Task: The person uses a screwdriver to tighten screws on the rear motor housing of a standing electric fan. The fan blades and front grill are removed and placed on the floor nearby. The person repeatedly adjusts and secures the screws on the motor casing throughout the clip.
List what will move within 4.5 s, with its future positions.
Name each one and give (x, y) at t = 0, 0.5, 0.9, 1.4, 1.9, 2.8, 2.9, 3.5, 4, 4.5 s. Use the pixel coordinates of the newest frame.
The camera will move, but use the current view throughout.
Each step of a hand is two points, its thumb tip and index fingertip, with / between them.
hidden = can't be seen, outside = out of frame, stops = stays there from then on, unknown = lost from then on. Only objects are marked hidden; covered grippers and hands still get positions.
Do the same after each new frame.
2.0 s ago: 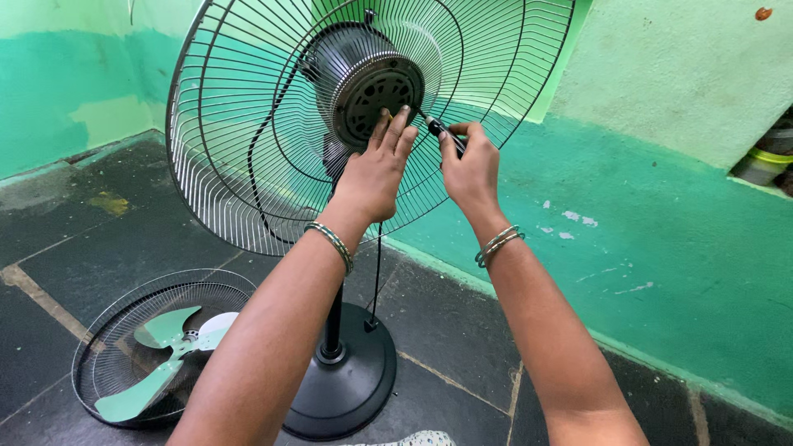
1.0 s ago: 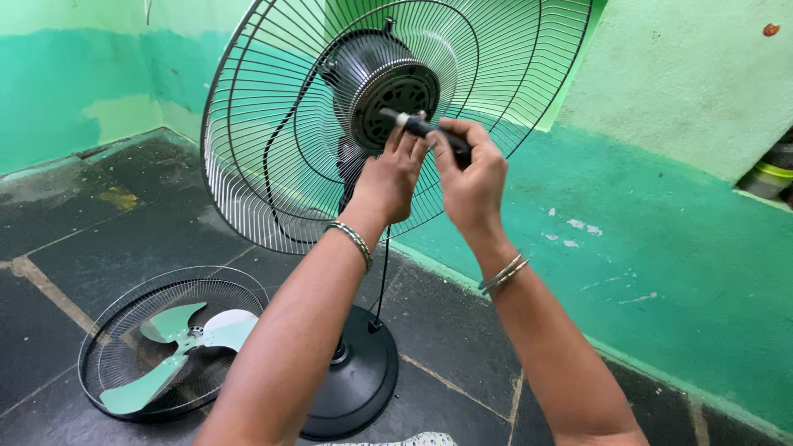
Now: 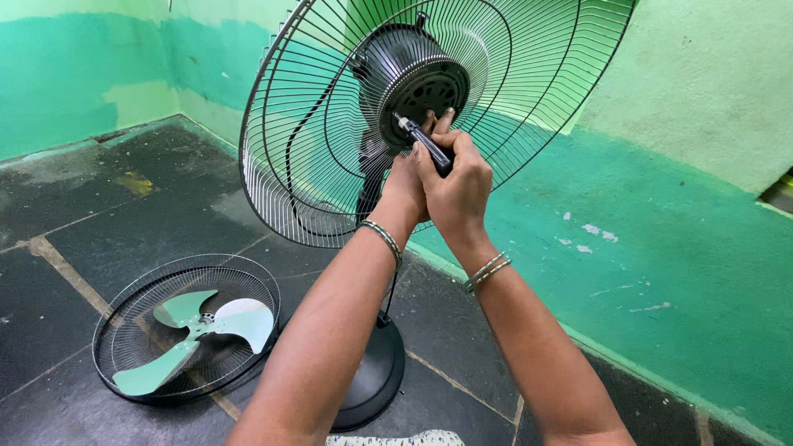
black-handled screwdriver: (420, 136) (418, 139) (413, 140) (414, 141) (414, 141) (413, 138) (411, 137) (410, 136) (411, 141) (452, 116)
left hand: (443, 184)/(457, 134) (442, 173)/(451, 120) (434, 166)/(450, 129) (440, 172)/(455, 131) (429, 165)/(444, 134) (435, 171)/(442, 137) (437, 177)/(438, 144) (455, 164)/(456, 137) (434, 167)/(452, 134) (433, 188)/(451, 132)
right hand: (418, 145)/(435, 145) (416, 150)/(429, 136) (408, 144)/(417, 136) (408, 147)/(424, 137) (409, 149)/(430, 126) (410, 146)/(423, 135) (409, 139)/(420, 132) (411, 133)/(421, 135) (411, 156)/(418, 138) (453, 127)/(465, 114)

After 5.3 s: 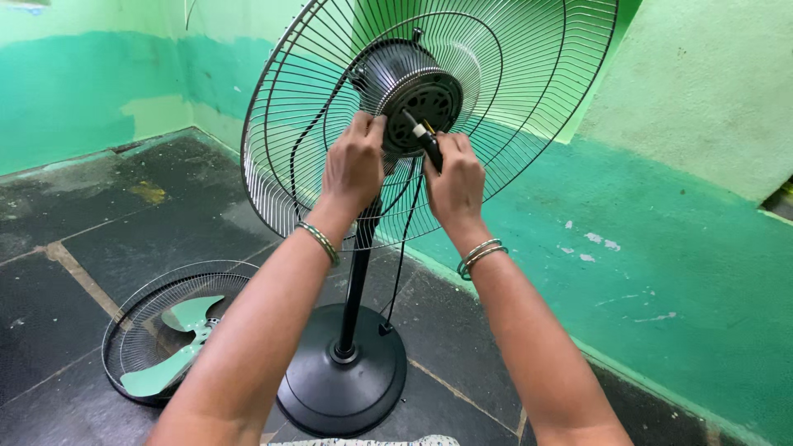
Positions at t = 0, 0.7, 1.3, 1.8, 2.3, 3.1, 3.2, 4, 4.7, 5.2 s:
black-handled screwdriver: (426, 140) (422, 149) (419, 153) (417, 160) stops
left hand: (374, 141)/(381, 114) (378, 125)/(376, 126) (379, 123)/(378, 123) (380, 121)/(379, 118) (378, 127)/(378, 125) (379, 126)/(378, 121) (379, 124)/(377, 123) stops
right hand: (427, 153)/(437, 140) (430, 171)/(434, 141) (429, 171)/(432, 144) (432, 179)/(428, 142) stops

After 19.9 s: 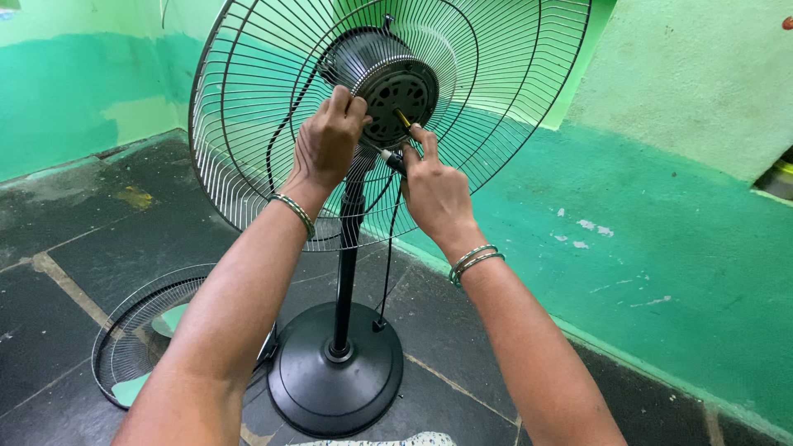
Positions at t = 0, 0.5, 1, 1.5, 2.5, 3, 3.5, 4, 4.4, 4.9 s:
black-handled screwdriver: (393, 160) (394, 160) (394, 161) (394, 171) (454, 139) (449, 136) (464, 137) (461, 124) stops
left hand: (367, 118)/(356, 113) (361, 119)/(360, 109) (385, 130)/(387, 114) (383, 156)/(404, 110) (376, 153)/(403, 109) (375, 155)/(404, 110) (378, 155)/(406, 110) (379, 162)/(404, 111) stops
right hand: (417, 173)/(412, 148) (416, 175)/(411, 145) (415, 172)/(412, 149) (415, 181)/(417, 174) (457, 140)/(455, 139) (458, 134)/(449, 143) (457, 144)/(467, 135) (441, 112)/(433, 126) (436, 109)/(435, 118) (442, 105)/(437, 108)

